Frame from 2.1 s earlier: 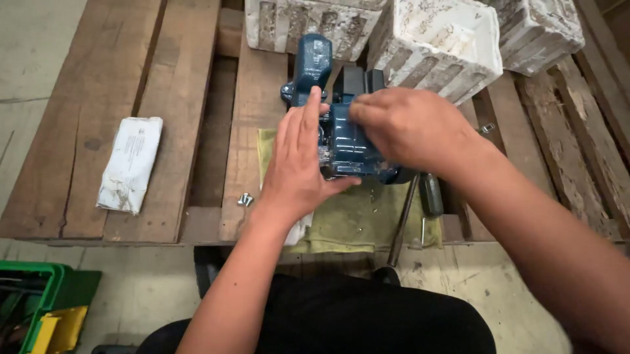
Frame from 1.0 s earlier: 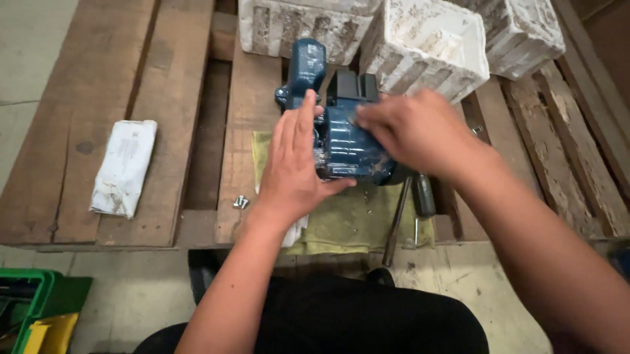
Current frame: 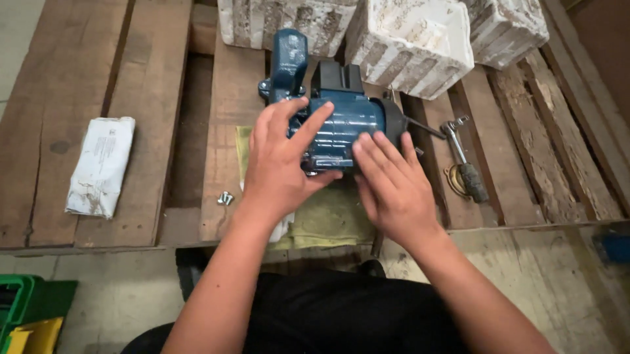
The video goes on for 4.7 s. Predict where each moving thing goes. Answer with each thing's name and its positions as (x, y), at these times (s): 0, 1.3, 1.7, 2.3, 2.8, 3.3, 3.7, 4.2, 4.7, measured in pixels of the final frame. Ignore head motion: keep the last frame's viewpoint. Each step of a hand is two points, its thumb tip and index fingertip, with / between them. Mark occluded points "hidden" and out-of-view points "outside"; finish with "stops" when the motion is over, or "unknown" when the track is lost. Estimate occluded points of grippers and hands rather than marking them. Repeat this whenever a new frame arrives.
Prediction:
left hand: (338, 171)/(329, 109) (337, 173)/(328, 108) (335, 173)/(328, 108) (337, 173)/(323, 104) (339, 174)/(315, 101) (341, 172)/(315, 103) (338, 175)/(315, 103) (341, 173)/(313, 102) (341, 172)/(310, 100)
right hand: (360, 172)/(356, 147) (367, 136)/(359, 117) (364, 112)/(352, 101) (360, 143)/(344, 128) (361, 148)/(350, 137) (374, 133)/(361, 125) (351, 101)/(339, 100) (337, 113)/(320, 104) (342, 112)/(330, 112)

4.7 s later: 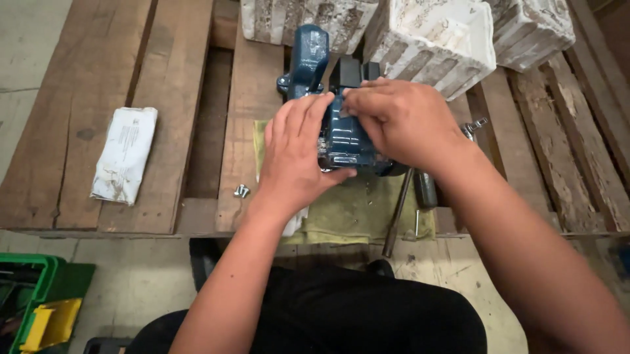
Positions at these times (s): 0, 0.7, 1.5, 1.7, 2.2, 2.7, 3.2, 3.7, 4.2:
small piece of blue-backed sandpaper: hidden hidden (388, 87) (388, 93) (351, 126) (374, 139) (402, 157) (382, 151) (390, 168)
left hand: (356, 170)/(330, 97) (355, 171)/(331, 99) (356, 172)/(333, 101) (369, 167)/(339, 95) (341, 121)/(340, 109) (355, 146)/(371, 125) (387, 155)/(395, 148) (370, 150)/(379, 143) (389, 158)/(393, 130)
right hand: (360, 110)/(348, 110) (359, 121)/(350, 115) (402, 80)/(391, 77) (403, 83)/(387, 77) (364, 133)/(360, 94) (393, 154)/(400, 131) (420, 157)/(414, 145) (386, 169)/(393, 145) (390, 176)/(394, 140)

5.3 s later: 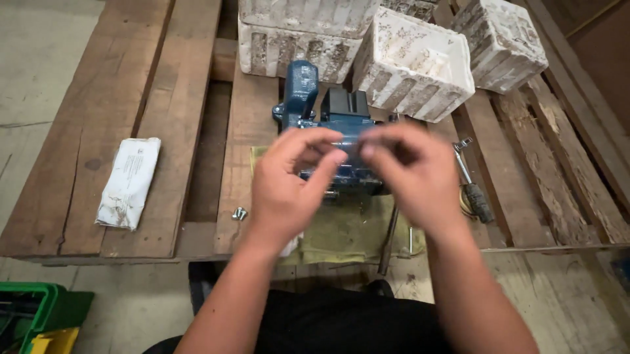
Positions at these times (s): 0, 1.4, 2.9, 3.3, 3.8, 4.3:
left hand: (341, 155)/(341, 138) (318, 159)/(320, 126) (319, 159)/(322, 124) (318, 159)/(320, 125) (320, 159)/(321, 125) (313, 164)/(300, 113)
right hand: (364, 150)/(361, 141) (353, 125)/(338, 127) (356, 156)/(359, 154) (354, 163)/(353, 162) (360, 120)/(355, 116) (339, 150)/(332, 142)

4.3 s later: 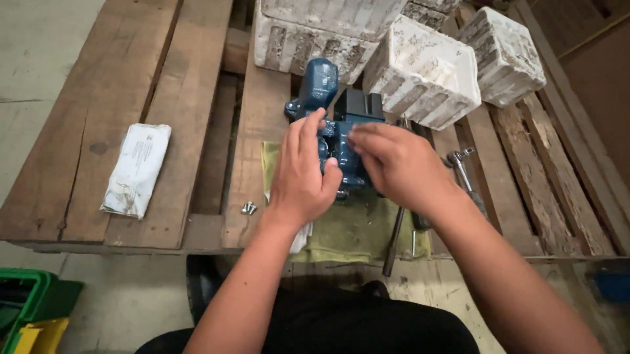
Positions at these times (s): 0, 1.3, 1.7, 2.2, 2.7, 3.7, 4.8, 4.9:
small piece of blue-backed sandpaper: hidden (386, 173) (375, 173) (385, 175) (445, 181) (407, 186) (344, 230) (344, 230)
left hand: (331, 163)/(322, 111) (343, 156)/(351, 125) (342, 154)/(351, 124) (340, 155)/(350, 125) (340, 154)/(350, 125) (403, 188)/(401, 185) (337, 192)/(324, 176) (351, 178)/(357, 128)
right hand: (357, 150)/(349, 142) (389, 184)/(388, 174) (381, 187)/(377, 176) (400, 181)/(396, 170) (467, 189)/(454, 184) (424, 189)/(424, 189) (409, 250)/(422, 257) (408, 249)/(418, 254)

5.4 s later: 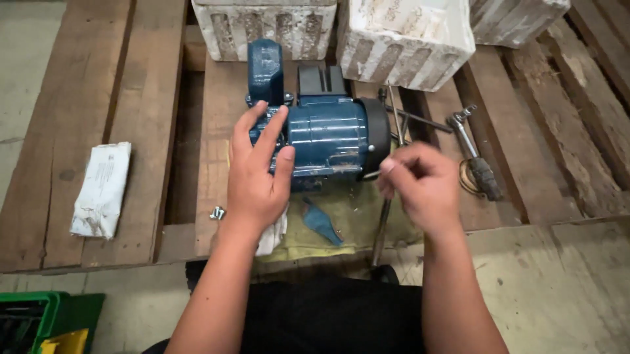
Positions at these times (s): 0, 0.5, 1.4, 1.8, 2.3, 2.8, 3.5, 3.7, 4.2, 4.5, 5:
long thin silver bolt: (375, 174) (365, 169) (360, 168) (353, 174) (348, 176) (362, 177) (354, 173) (346, 174) (352, 172) stops
left hand: (288, 150)/(286, 112) (288, 148)/(287, 111) (288, 148)/(285, 112) (287, 149)/(286, 111) (286, 149)/(286, 113) (334, 180)/(332, 139) stops
right hand: (385, 158)/(388, 165) (379, 165)/(375, 174) (372, 166)/(367, 177) (363, 172)/(359, 185) (359, 175)/(356, 187) (361, 184)/(365, 186) (356, 180)/(359, 185) (350, 182)/(350, 186) (354, 175)/(358, 186) (358, 172)/(362, 181) (355, 174)/(358, 183)

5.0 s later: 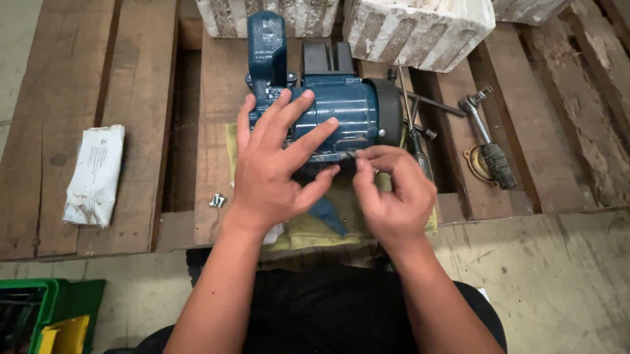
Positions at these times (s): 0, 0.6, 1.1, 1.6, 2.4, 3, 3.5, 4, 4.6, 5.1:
long thin silver bolt: (355, 156) (371, 147) (365, 146) (370, 143) (367, 144) (366, 145) (365, 145) (372, 149) (369, 149) (357, 146)
right hand: (363, 161)/(365, 170) (378, 154)/(378, 164) (373, 153)/(374, 162) (378, 151)/(377, 162) (375, 151)/(375, 163) (374, 151)/(376, 164) (374, 149)/(374, 162) (375, 152)/(376, 165) (373, 153)/(374, 166) (363, 150)/(368, 165)

